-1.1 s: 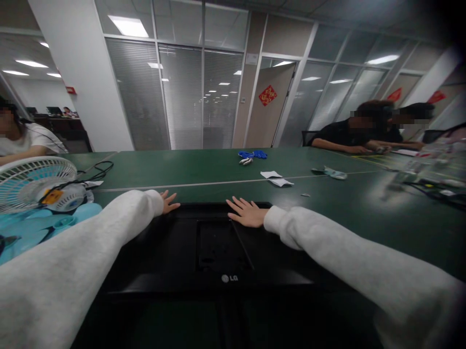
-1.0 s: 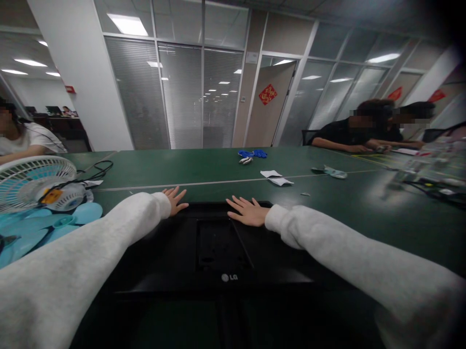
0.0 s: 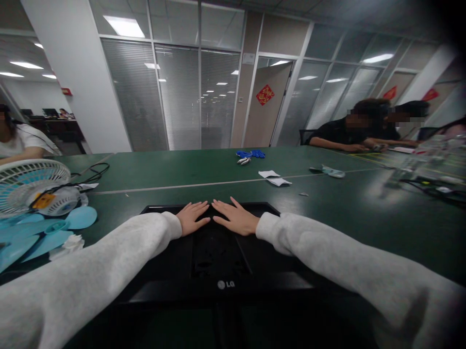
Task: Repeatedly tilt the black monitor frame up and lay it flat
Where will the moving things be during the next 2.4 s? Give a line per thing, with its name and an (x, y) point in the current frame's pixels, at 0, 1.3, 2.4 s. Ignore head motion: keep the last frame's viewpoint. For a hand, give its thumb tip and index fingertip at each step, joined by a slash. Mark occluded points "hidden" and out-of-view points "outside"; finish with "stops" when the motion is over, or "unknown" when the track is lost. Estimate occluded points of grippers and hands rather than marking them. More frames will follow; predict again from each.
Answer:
black LG monitor bezel frame: (215, 247) (215, 247) (203, 261)
black monitor back housing with stand: (216, 251) (216, 251) (207, 261)
right hand: (216, 219)/(211, 204) (214, 220)/(210, 205) (274, 331)/(240, 278)

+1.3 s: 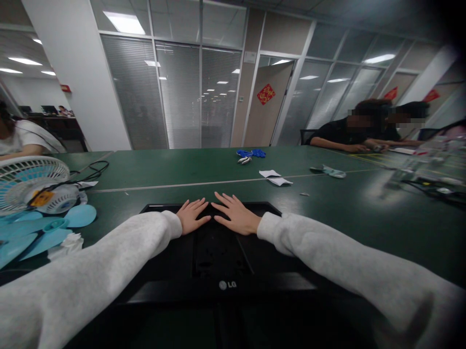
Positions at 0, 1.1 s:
black LG monitor bezel frame: (216, 247) (206, 262)
black monitor back housing with stand: (218, 251) (210, 262)
right hand: (216, 219)/(212, 204) (281, 337)/(245, 280)

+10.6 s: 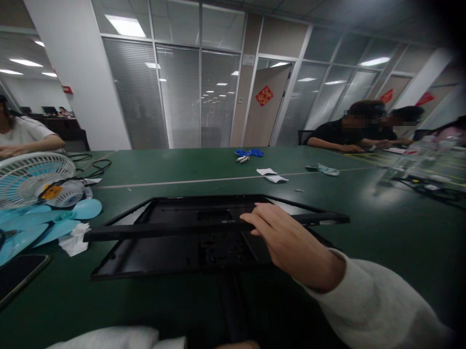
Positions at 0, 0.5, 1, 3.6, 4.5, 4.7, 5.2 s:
black LG monitor bezel frame: (215, 214) (214, 230) (215, 230) (217, 225) (218, 225) (218, 225) (218, 222)
black monitor back housing with stand: (218, 236) (218, 236) (218, 236) (219, 227) (221, 227) stops
right hand: (255, 228)/(242, 219) (258, 259)/(244, 252) (250, 261)/(237, 248) (229, 196)/(230, 188) (216, 195)/(215, 188) stops

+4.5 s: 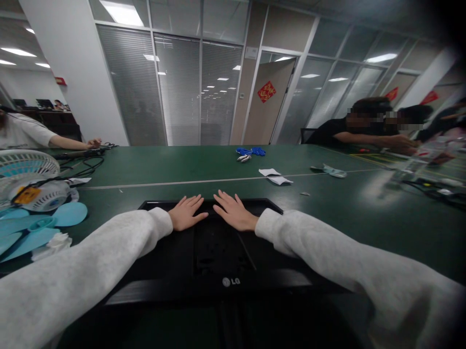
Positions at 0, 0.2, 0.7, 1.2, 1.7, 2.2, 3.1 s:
black LG monitor bezel frame: (217, 244) (216, 244) (217, 241) (216, 240) (217, 238) (217, 236) (224, 228)
black monitor back housing with stand: (220, 247) (219, 246) (220, 245) (220, 243) (220, 241) (221, 240) (227, 231)

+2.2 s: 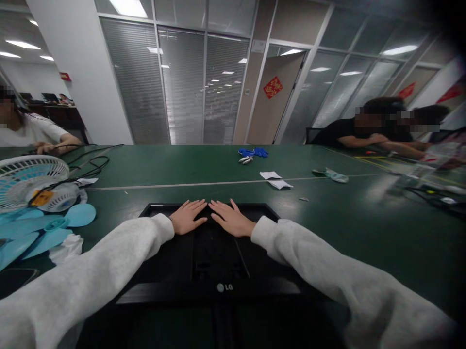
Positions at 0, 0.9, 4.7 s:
black LG monitor bezel frame: (214, 248) (216, 255) (381, 222)
black monitor back housing with stand: (217, 252) (219, 260) (365, 227)
right hand: (213, 216)/(208, 205) (256, 319)/(227, 268) (351, 238)/(363, 221)

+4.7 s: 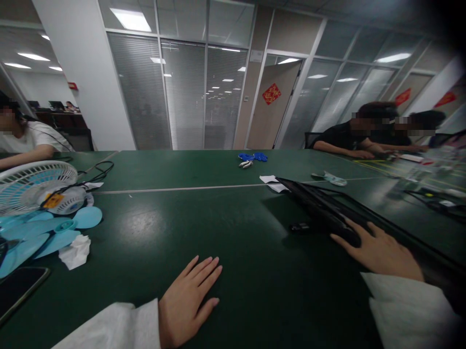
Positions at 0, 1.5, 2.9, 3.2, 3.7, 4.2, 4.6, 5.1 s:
black LG monitor bezel frame: (368, 221) (253, 208) (227, 215) (226, 217) (224, 222) (219, 225) stops
black monitor back housing with stand: (353, 225) (241, 212) (213, 234) stops
left hand: (218, 301)/(226, 268) (220, 312)/(235, 280) (194, 244)/(194, 214) (190, 246)/(194, 220) (183, 251)/(185, 241) stops
right hand: (342, 236)/(353, 220) (264, 251)/(241, 231) (238, 243)/(241, 241) (244, 245)/(248, 240) (249, 255)/(251, 242) (249, 255)/(250, 246) (251, 253)/(249, 243) (251, 251)/(248, 242)

